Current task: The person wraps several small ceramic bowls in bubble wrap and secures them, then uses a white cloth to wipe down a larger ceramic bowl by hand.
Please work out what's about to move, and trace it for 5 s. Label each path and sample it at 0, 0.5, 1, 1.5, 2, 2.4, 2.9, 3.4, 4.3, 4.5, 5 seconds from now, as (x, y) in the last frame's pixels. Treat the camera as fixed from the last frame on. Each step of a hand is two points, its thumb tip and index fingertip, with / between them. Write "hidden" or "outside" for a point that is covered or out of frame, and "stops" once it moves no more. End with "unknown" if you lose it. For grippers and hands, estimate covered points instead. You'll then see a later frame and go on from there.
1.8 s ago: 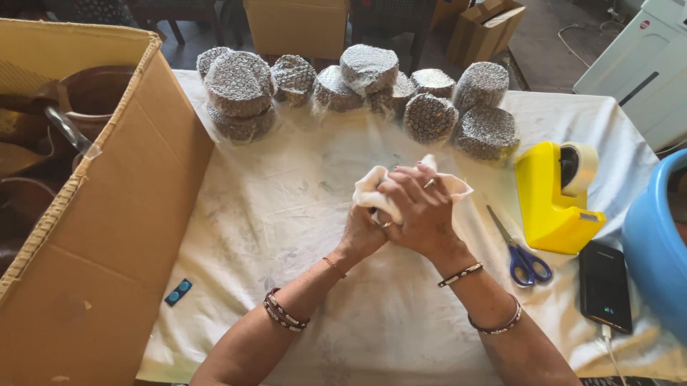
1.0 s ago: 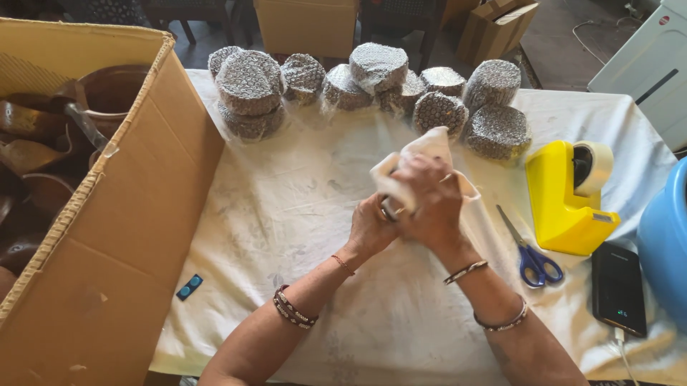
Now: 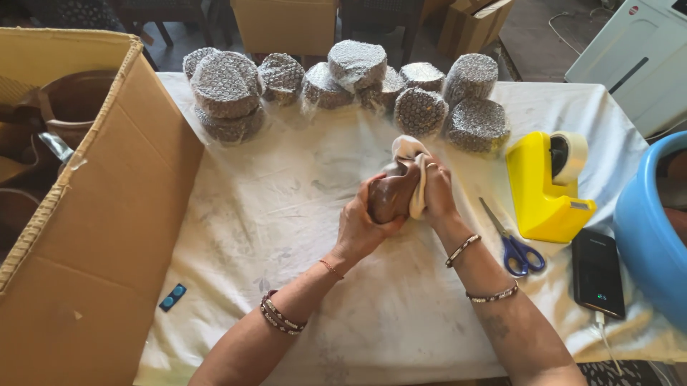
brown ceramic bowl: (392, 194) (388, 195) (384, 196) (364, 180) (382, 198) (379, 196) (376, 194) (357, 190) (365, 194) stops
white cloth: (414, 167) (383, 178) (396, 158) (394, 165) (392, 162) (376, 172) (412, 181) (390, 184) (381, 190) (368, 210) (375, 208)
left hand: (405, 218)/(381, 174) (397, 223)/(389, 201) (394, 222)/(387, 214) (370, 194)/(377, 184) (380, 196)/(389, 189) (343, 181)/(365, 171) (356, 186)/(366, 180) (329, 174)/(365, 159) (340, 177)/(368, 165) (343, 179)/(371, 170) (355, 190)/(365, 163)
right hand: (420, 157)/(408, 155) (377, 196)/(379, 174) (403, 170)/(403, 155) (387, 182)/(401, 156) (397, 166)/(398, 145) (357, 201)/(354, 167) (422, 159)/(405, 160) (399, 187)/(403, 179) (381, 201)/(374, 180) (379, 220)/(369, 211) (376, 217)/(370, 198)

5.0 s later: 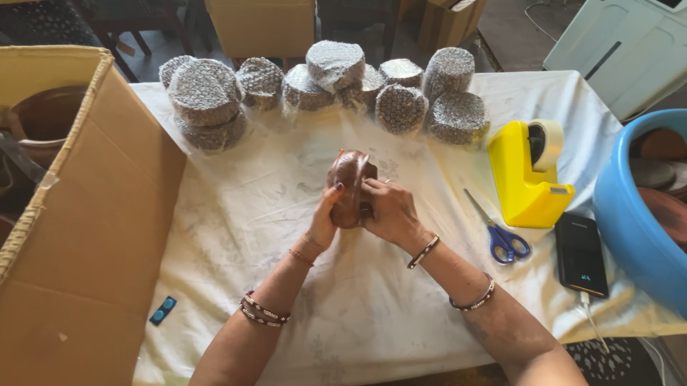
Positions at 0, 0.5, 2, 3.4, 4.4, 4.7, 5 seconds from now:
white cloth: (361, 202) (367, 200) (410, 204) stops
bubble-wrapped small bowl: (458, 117) (458, 117) (472, 105) (507, 75) (495, 83) stops
bubble-wrapped small bowl: (400, 108) (400, 108) (400, 108) (400, 108) (397, 105) (428, 78) (512, 22)
left hand: (340, 185)/(349, 158) (333, 184)/(346, 165) (318, 175)/(316, 160) (324, 174)/(322, 159) stops
right hand: (363, 210)/(356, 192) (363, 197)/(353, 180) (452, 134)/(464, 112) (480, 81)/(513, 68) (390, 142)/(392, 98) (425, 106)/(434, 70) (500, 49)/(533, 16)

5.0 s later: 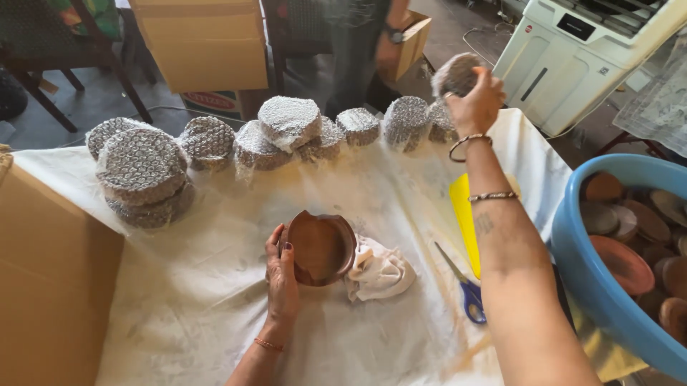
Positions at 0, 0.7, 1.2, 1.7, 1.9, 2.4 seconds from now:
white cloth: (379, 271) (379, 271) (379, 271) (361, 232) (322, 247) (348, 240)
bubble-wrapped small bowl: (458, 78) (453, 103) (451, 111) stops
left hand: (286, 245)/(283, 224) (287, 244)/(285, 222) (297, 242)/(280, 220) (291, 244)/(277, 220) (310, 256)/(293, 223) (337, 279)/(319, 240)
right hand: (449, 98)/(476, 70) (436, 113)/(455, 95) (340, 196)/(346, 173) (379, 239)/(379, 221) (332, 269)/(327, 236) (347, 262)/(339, 242)

